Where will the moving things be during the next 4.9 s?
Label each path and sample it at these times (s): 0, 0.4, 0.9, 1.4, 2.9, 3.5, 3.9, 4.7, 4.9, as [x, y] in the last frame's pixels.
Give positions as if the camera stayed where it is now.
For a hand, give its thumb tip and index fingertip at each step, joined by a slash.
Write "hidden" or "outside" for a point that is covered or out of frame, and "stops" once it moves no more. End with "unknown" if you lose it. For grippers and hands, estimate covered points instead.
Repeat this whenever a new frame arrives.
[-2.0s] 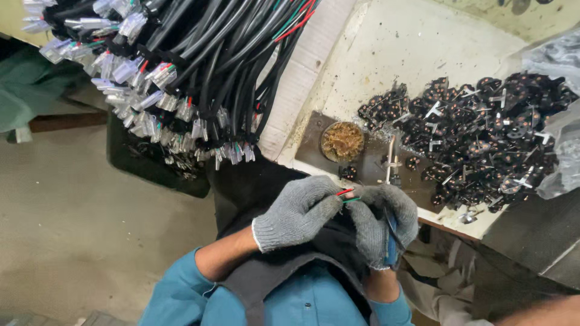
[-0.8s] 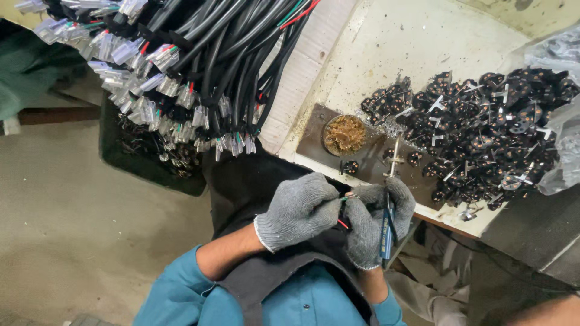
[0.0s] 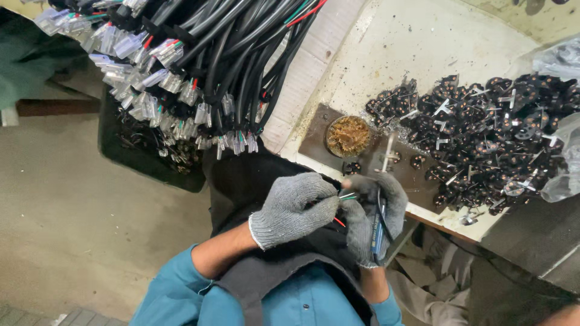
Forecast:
blue-handled soldering iron: [381, 197] [412, 201] [389, 202] [387, 221] [394, 217] [364, 225] [373, 219] [480, 261] [432, 211]
black cable with red and green wires: [328, 206] [312, 186] [313, 179] [325, 186] [329, 184] [329, 185] [328, 184] [329, 183] [328, 180]
left hand: [335, 205]/[333, 196] [327, 183]/[324, 176] [329, 175]/[324, 168] [338, 183]/[332, 175] [343, 185]/[329, 181] [343, 186]/[330, 181] [341, 185]/[329, 180] [339, 179]/[329, 177] [341, 179]/[330, 176]
right hand: [351, 199]/[389, 179] [377, 186]/[409, 181] [386, 192]/[389, 179] [382, 219]/[383, 206] [386, 218]/[389, 202] [367, 213]/[369, 205] [369, 212]/[369, 204] [446, 243]/[458, 221] [422, 201]/[441, 184]

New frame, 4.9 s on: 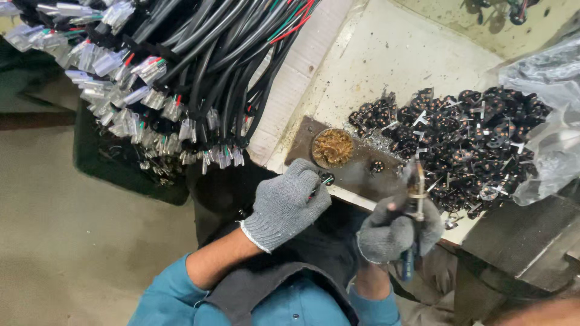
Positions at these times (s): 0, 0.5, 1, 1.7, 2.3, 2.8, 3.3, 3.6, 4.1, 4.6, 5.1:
blue-handled soldering iron: [414, 217] [356, 203] [392, 201] [396, 210] [405, 229] [402, 222] [377, 215] [385, 212] [362, 202] [362, 196] [351, 201]
black cable with red and green wires: [314, 190] [298, 182] [302, 183] [300, 188] [297, 197] [322, 209] [323, 204] [305, 175] [306, 185] [303, 186] [310, 182]
small black contact disc: [326, 178] [312, 167] [315, 170] [315, 173] [315, 182] [336, 197] [336, 196] [321, 173] [323, 180] [323, 182] [334, 179]
small black contact disc: [376, 167] [349, 176] [365, 172] [373, 186] [371, 175] stops
left hand: [326, 189]/[316, 187] [311, 176]/[301, 173] [311, 179]/[302, 176] [313, 184]/[300, 183] [313, 195]/[304, 185] [323, 225]/[323, 210] [330, 211]/[327, 202] [320, 175]/[310, 174] [320, 179]/[311, 179] [318, 182]/[309, 183] [326, 176]/[323, 177]
right hand: [404, 208]/[421, 190] [349, 183]/[356, 175] [371, 187]/[391, 179] [368, 195]/[381, 189] [381, 209]/[391, 204] [354, 221]/[383, 213] [349, 208]/[378, 199] [361, 198]/[386, 197] [355, 184]/[353, 175] [357, 183]/[358, 173] [324, 191]/[342, 182]

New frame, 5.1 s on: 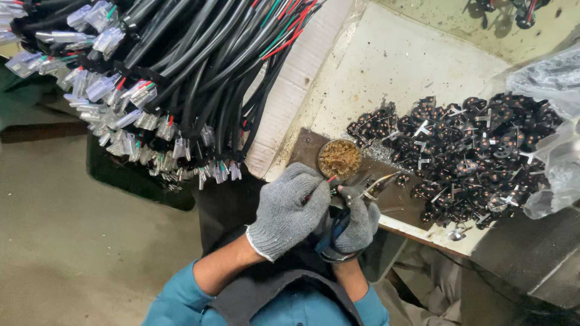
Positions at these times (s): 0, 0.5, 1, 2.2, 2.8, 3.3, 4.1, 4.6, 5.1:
blue-handled soldering iron: [353, 210] [345, 209] [352, 213] [350, 212] [372, 239] [351, 241] [374, 240] [364, 243] [354, 243]
black cable with red and green wires: [310, 193] [320, 191] [316, 198] stops
left hand: [326, 187]/[323, 187] [322, 192]/[323, 187] [326, 200]/[319, 194] [326, 203]/[318, 195] [334, 204]/[317, 199] stops
right hand: [326, 199]/[344, 190] [328, 200]/[336, 189] [335, 194]/[342, 192] [343, 201]/[349, 197] [364, 233]/[366, 216] [349, 229]/[350, 222] [365, 239]/[370, 220] [358, 238]/[360, 224] [354, 231]/[356, 222]

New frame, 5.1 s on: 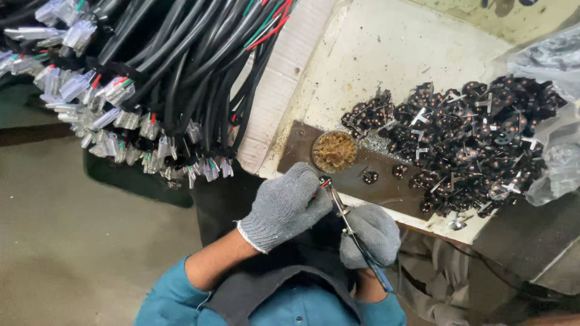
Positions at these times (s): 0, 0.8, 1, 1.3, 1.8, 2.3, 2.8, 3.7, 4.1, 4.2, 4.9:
blue-handled soldering iron: [353, 235] [395, 239] [437, 257] [396, 225] [402, 218] [404, 231] [411, 219] [384, 193] [361, 215] [356, 209] [384, 190]
black cable with red and green wires: [316, 191] [314, 192] [314, 192] [315, 190] [294, 185] [298, 185] [300, 184] [301, 184] [290, 188] [274, 194] hidden
small black contact disc: [325, 181] [325, 180] [325, 180] [326, 179] [307, 173] [311, 172] [313, 172] [312, 171] [314, 178] [307, 175] hidden
small black contact disc: [400, 171] [400, 171] [400, 171] [400, 171] [400, 171] [394, 203] [403, 186] [376, 172] hidden hidden hidden
left hand: [328, 195]/[313, 191] [325, 192]/[312, 187] [327, 193]/[313, 189] [326, 190]/[313, 186] [307, 181]/[297, 180] [313, 184]/[301, 181] [312, 183]/[300, 181] [311, 181]/[299, 182] [299, 187]/[288, 174] [279, 199]/[278, 184] [316, 42]/[281, 31]
right hand: [352, 223]/[354, 214] [392, 242]/[396, 223] [406, 234]/[414, 222] [388, 215]/[401, 199] [373, 192]/[389, 183] [391, 204]/[399, 205] [410, 195]/[417, 191] [373, 182]/[380, 173] [356, 198]/[361, 179] [354, 190]/[360, 175] [372, 172]/[396, 169]

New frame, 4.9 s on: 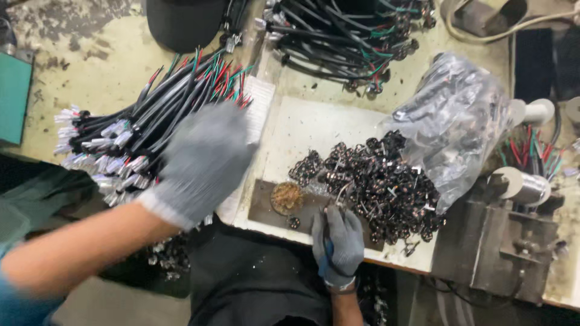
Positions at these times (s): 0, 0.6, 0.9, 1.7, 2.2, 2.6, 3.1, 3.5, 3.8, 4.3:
blue-handled soldering iron: [330, 226] [341, 246] [359, 254] [367, 265] [342, 258] [342, 256] [342, 247] [342, 248] [333, 249] [316, 253]
black cable with red and green wires: hidden hidden [285, 264] [286, 255] [282, 268] [286, 269] [280, 259] [267, 231] [273, 226] [266, 240]
left hand: [256, 134]/[234, 130] [177, 125]/[156, 123] [258, 255]/[264, 251] [292, 255]/[292, 254] [284, 256]/[290, 264] [294, 266]/[289, 270] [295, 254]/[295, 245] [280, 228]/[277, 225] [286, 222]/[279, 223] [283, 235]/[278, 231]
right hand: [321, 215]/[332, 207] [334, 234]/[334, 224] [324, 260]/[350, 237] [334, 259]/[353, 242] [313, 262]/[332, 236] [310, 254]/[333, 231] [318, 243]/[339, 223] [322, 240]/[339, 228] [316, 236]/[329, 228] [305, 238]/[303, 229]

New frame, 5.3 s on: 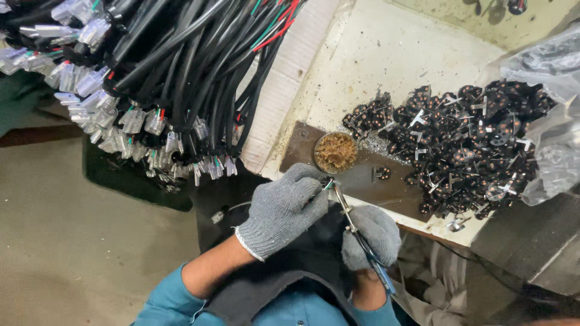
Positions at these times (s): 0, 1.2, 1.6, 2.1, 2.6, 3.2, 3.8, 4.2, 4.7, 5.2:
blue-handled soldering iron: [357, 235] [375, 228] [358, 231] [362, 232] [384, 222] [414, 225] [403, 195] [405, 173] [401, 197] [404, 222]
small black contact disc: [327, 182] [327, 182] [327, 182] [327, 182] [327, 182] [329, 182] [329, 182] [319, 173] [319, 174] [319, 179]
small black contact disc: [383, 174] [383, 174] [383, 174] [383, 174] [383, 174] [383, 174] [385, 171] [387, 158] [376, 174] [374, 170]
left hand: [326, 197]/[319, 190] [328, 197]/[316, 194] [329, 199]/[317, 194] [329, 198]/[317, 194] [328, 196]/[318, 192] [328, 194]/[317, 191] [329, 194]/[317, 192] [319, 185]/[306, 184] stops
right hand: [349, 226]/[354, 215] [364, 227]/[366, 209] [350, 230]/[356, 212] [351, 221]/[352, 209] [375, 225]/[369, 207] [408, 223]/[419, 204] [378, 179]/[413, 172] [377, 164]/[397, 155] [374, 176]/[394, 170] [379, 208]/[388, 196]

